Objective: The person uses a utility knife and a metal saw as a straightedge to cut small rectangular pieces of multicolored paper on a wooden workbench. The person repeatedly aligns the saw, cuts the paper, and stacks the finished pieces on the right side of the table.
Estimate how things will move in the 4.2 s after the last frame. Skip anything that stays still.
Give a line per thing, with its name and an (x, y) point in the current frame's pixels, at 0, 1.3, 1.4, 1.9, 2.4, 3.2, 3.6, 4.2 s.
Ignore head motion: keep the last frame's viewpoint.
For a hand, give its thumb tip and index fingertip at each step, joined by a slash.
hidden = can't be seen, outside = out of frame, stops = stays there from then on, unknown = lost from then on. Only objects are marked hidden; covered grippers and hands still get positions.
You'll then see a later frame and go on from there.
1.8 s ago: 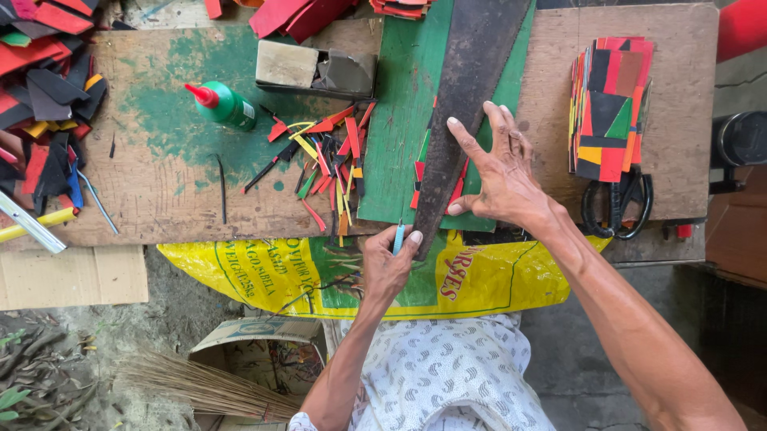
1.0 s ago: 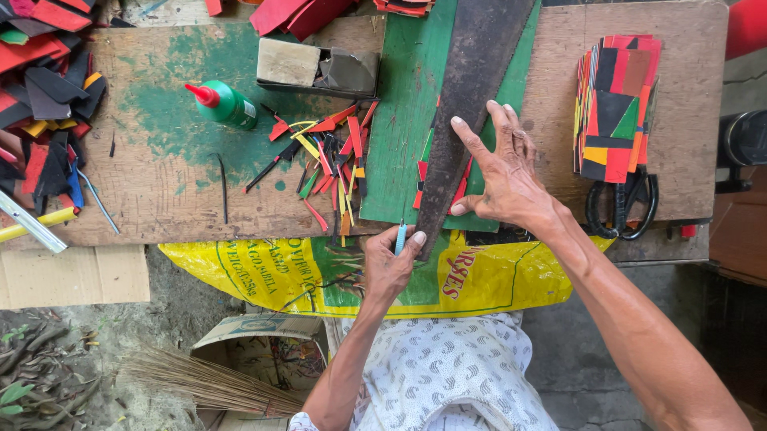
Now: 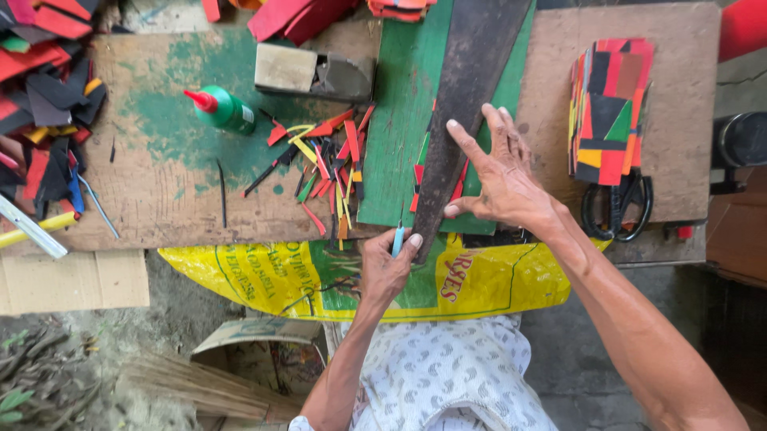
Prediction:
light blue utility knife: (398, 239) (441, 115) (443, 113) (440, 116) (439, 119) (429, 176) (417, 238) (437, 125)
dark metal saw blade: (465, 98) (478, 70) (480, 69) (476, 72) (475, 76) (470, 89) (465, 92) (474, 76)
left hand: (418, 237)/(417, 236) (442, 118)/(442, 108) (443, 115)/(442, 107) (440, 119)/(440, 112) (440, 131)/(440, 125) (428, 193)/(428, 171) (415, 255)/(416, 236) (436, 129)/(436, 120)
right hand: (449, 213)/(452, 125) (451, 187)/(456, 98) (450, 186)/(456, 96) (446, 189)/(453, 100) (451, 193)/(452, 100) (438, 196)/(451, 104) (434, 199)/(449, 105) (445, 191)/(450, 101)

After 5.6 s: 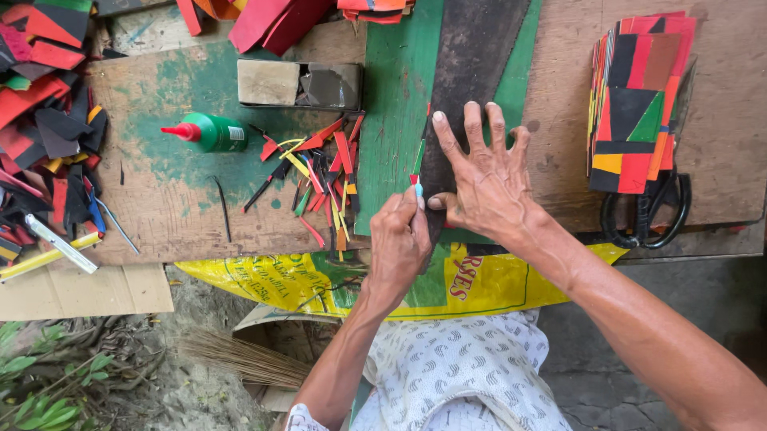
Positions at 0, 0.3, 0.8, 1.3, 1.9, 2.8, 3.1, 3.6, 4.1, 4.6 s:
light blue utility knife: (419, 193) (421, 195) (411, 259) (402, 224) (398, 168) (423, 134) (423, 134) (427, 134) (424, 154) (415, 212)
left hand: (418, 204)/(421, 194) (422, 209)/(422, 200) (410, 267)/(412, 252) (412, 222)/(407, 217) (401, 171)/(409, 165) (427, 141)/(431, 132) (426, 141)/(430, 136) (428, 140)/(428, 147) (423, 166)/(424, 170) (414, 228)/(414, 225)

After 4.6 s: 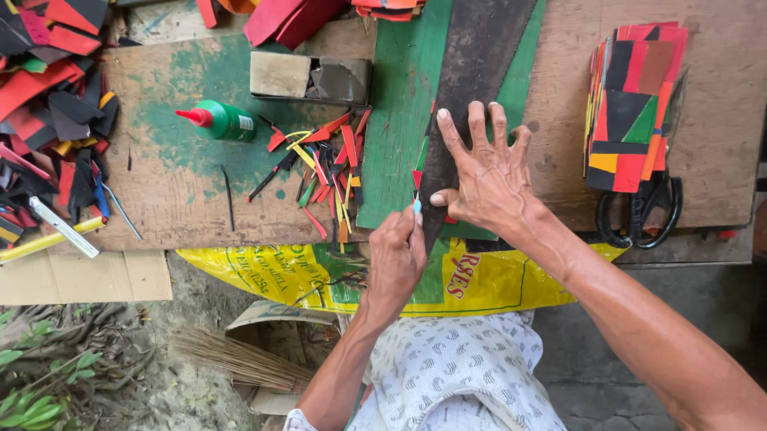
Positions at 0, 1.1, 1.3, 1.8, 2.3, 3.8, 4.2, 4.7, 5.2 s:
light blue utility knife: (417, 208) (418, 181) (418, 178) (411, 225) (411, 194) (410, 227) (388, 196) (380, 151) (371, 243)
dark metal saw blade: (465, 91) (465, 86) (463, 84) (462, 85) (461, 83) (459, 81) (457, 82) (461, 81) (452, 45)
thin multicolored paper strip: (422, 157) (422, 157) (422, 157) (422, 157) (422, 157) (422, 157) (422, 157) (400, 130) hidden
left hand: (416, 224)/(416, 221) (419, 188)/(420, 180) (420, 187)/(420, 190) (412, 234)/(413, 228) (411, 206)/(414, 195) (410, 236)/(410, 233) (404, 194)/(395, 181) (392, 149)/(386, 159) (391, 238)/(381, 242)
right hand: (437, 205)/(441, 112) (434, 198)/(425, 125) (436, 197)/(425, 124) (434, 200)/(424, 121) (432, 198)/(423, 122) (428, 194)/(423, 118) (434, 191)/(433, 109) (436, 194)/(437, 109) (433, 181)/(432, 98)

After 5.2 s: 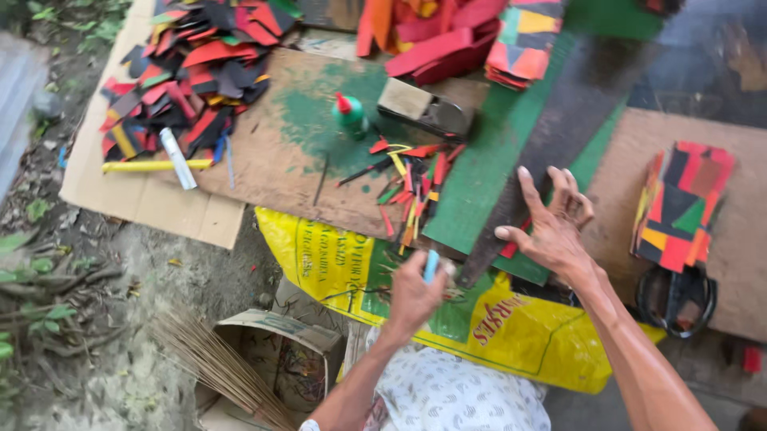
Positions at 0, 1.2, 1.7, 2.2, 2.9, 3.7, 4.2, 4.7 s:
light blue utility knife: (430, 266) (416, 240) (427, 240) (426, 242) (431, 239) (429, 243) stops
dark metal saw blade: (554, 144) (533, 138) (553, 140) (569, 139) (574, 134) (549, 149) (557, 138) (559, 140)
multicolored patchwork paper piece: (515, 239) (523, 234) (576, 272) (718, 218) stops
multicolored patchwork paper piece: (526, 36) (526, 36) (526, 36) (526, 36) (526, 36) (551, 12) outside (545, 221)
left hand: (450, 267)/(438, 269) (435, 238)/(429, 234) (445, 245)/(439, 237) (448, 244)/(440, 237) (449, 242)/(442, 238) (449, 243)/(441, 243) stops
right hand: (496, 237)/(521, 175) (513, 266)/(558, 220) (594, 289)/(608, 276) (734, 256)/outside (706, 190)/outside (550, 57)/(550, 33) (621, 0)/outside (557, 266)/(549, 234)

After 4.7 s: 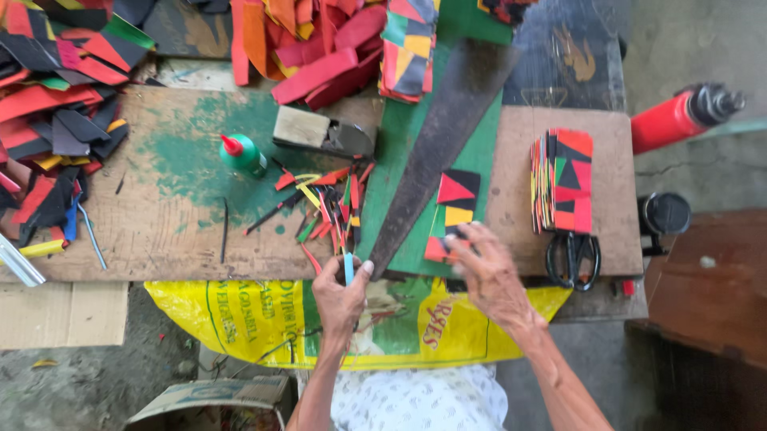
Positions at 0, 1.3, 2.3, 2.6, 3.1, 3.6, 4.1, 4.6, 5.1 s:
light blue utility knife: (349, 268) (345, 254) (386, 311) (383, 308) (386, 300) stops
dark metal saw blade: (441, 138) (444, 156) (453, 170) (445, 168) stops
multicolored patchwork paper piece: (453, 215) (429, 218) (422, 222) stops
left hand: (367, 262)/(360, 264) (368, 256)/(369, 257) (405, 308)/(405, 308) (400, 301)/(400, 304) (403, 292)/(402, 291) stops
right hand: (474, 252)/(459, 226) (437, 274)/(447, 244) (449, 233)/(459, 205) (424, 214)/(433, 184) (425, 215)/(433, 183) (424, 211)/(431, 179) (424, 210)/(430, 179) (431, 261)/(432, 180) (435, 268)/(430, 181)

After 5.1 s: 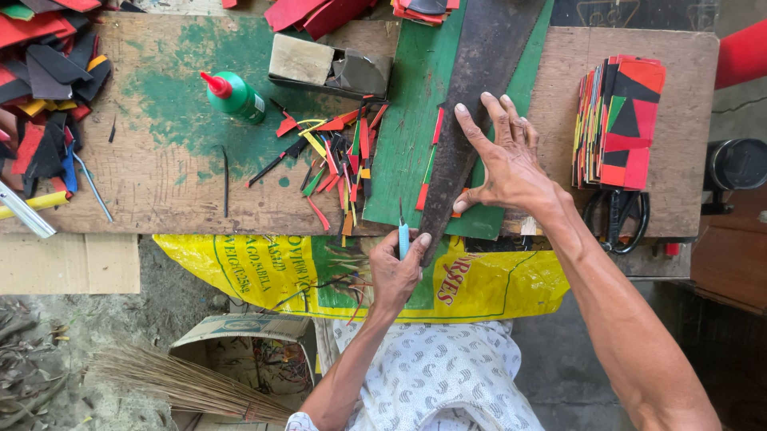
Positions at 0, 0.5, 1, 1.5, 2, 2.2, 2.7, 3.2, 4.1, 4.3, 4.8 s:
light blue utility knife: (404, 239) (404, 239) (403, 239) (402, 240) (402, 242) (401, 242) (376, 244) (434, 141) (442, 125) (442, 127) (438, 148)
left hand: (426, 237)/(423, 237) (425, 237)/(423, 237) (423, 233)/(423, 239) (422, 236)/(422, 241) (423, 237)/(421, 242) (421, 237)/(419, 243) (393, 236)/(396, 239) (435, 152)/(436, 138) (442, 132)/(442, 130) (442, 135)/(442, 137) (436, 163)/(439, 150)
right hand: (458, 214)/(460, 111) (456, 215)/(461, 112) (456, 217)/(461, 113) (455, 217)/(459, 113) (452, 218)/(459, 114) (453, 218)/(458, 115) (442, 202)/(462, 108) (447, 192)/(456, 103) stops

